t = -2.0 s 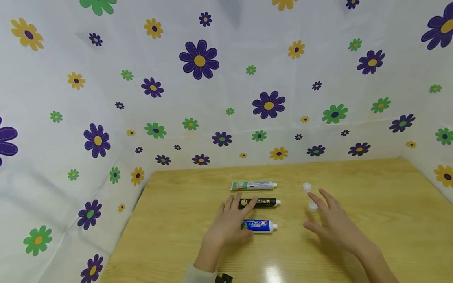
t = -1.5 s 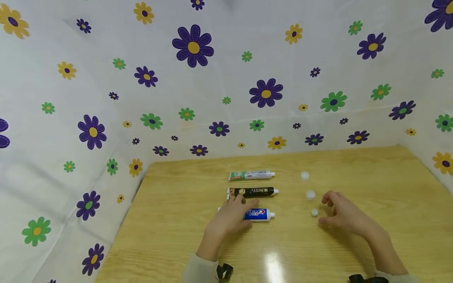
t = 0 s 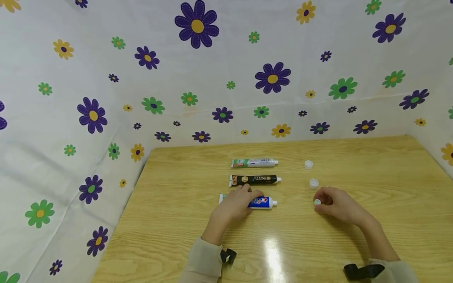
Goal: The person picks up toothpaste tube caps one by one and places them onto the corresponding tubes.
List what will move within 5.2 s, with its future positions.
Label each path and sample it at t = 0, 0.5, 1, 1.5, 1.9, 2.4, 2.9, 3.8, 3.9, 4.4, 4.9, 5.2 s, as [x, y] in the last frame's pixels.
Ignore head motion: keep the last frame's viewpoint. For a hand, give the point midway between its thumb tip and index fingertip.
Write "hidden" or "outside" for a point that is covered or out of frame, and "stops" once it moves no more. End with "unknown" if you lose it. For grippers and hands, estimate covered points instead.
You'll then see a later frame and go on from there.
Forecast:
blue and green toothpaste tube: [249, 202] [249, 201] [252, 200] [252, 196] [253, 194] [258, 196] [258, 193] [262, 193] [262, 194] [261, 194] [261, 192] [257, 188]
small white toothpaste cap: [317, 202] [318, 202] [319, 197] [318, 194] [318, 191] [317, 190] [314, 190] [302, 194] [301, 194] [299, 194] [296, 193] [292, 189]
left hand: [250, 198] [250, 198] [252, 196] [252, 192] [254, 191] [259, 192] [260, 190] [265, 190] [265, 190] [265, 191] [264, 189] [260, 186]
right hand: [302, 200] [302, 199] [303, 194] [302, 191] [302, 189] [301, 188] [298, 189] [288, 193] [288, 193] [286, 193] [283, 192] [282, 187]

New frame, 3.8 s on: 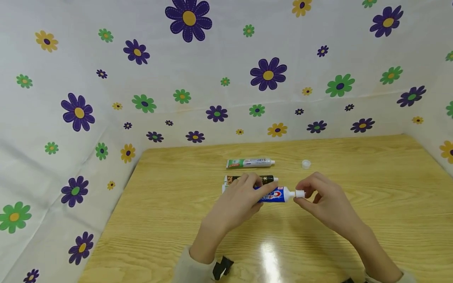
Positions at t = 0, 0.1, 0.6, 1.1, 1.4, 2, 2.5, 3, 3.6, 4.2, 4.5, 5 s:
blue and green toothpaste tube: [258, 194] [259, 195] [257, 195] [257, 193] [253, 189] [248, 185] stops
small white toothpaste cap: [300, 194] [299, 195] [297, 194] [294, 193] [290, 189] [285, 184] stops
left hand: [261, 190] [261, 191] [261, 191] [261, 190] [256, 187] [252, 183] stops
right hand: [285, 193] [285, 194] [283, 194] [280, 193] [279, 188] [273, 183] [273, 183] [270, 182] [270, 184] [271, 180] [271, 177] [273, 183]

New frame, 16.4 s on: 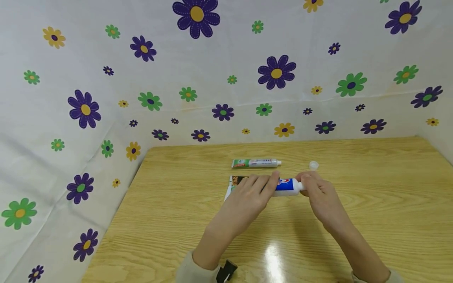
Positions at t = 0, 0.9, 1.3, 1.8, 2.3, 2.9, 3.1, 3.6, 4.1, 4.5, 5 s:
blue and green toothpaste tube: [264, 188] [257, 185] [257, 186] [256, 189] [256, 188] [257, 185] [258, 184] [260, 185] [262, 191] [266, 202] [265, 206]
small white toothpaste cap: [302, 186] [296, 183] [296, 185] [293, 192] [294, 193] [295, 185] [296, 184] [301, 182] [302, 190] [305, 202] [304, 207]
left hand: [264, 183] [256, 180] [257, 183] [257, 185] [259, 185] [257, 183] [250, 185] [237, 187] [241, 191] [244, 199] [245, 204]
right hand: [286, 176] [282, 182] [281, 183] [279, 192] [284, 194] [283, 186] [283, 185] [286, 183] [289, 191] [291, 202] [291, 206]

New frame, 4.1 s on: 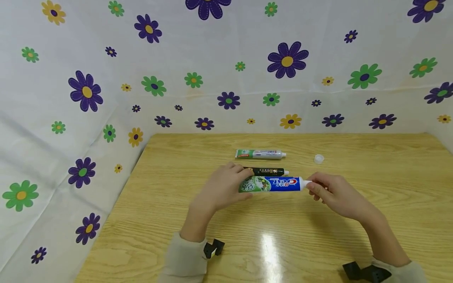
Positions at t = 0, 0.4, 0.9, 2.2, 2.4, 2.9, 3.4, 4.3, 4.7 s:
blue and green toothpaste tube: [266, 184] [269, 195] [269, 199] [268, 203] [268, 203] [269, 203] [269, 203] [273, 204] [273, 204]
small white toothpaste cap: [307, 184] [309, 196] [307, 201] [306, 205] stops
left hand: [245, 183] [248, 191] [248, 196] [249, 201] [248, 201] [248, 200] [248, 198] [234, 175] [245, 169]
right hand: [295, 185] [296, 195] [295, 199] [293, 202] [293, 200] [292, 201] [293, 201] [312, 177] [308, 178]

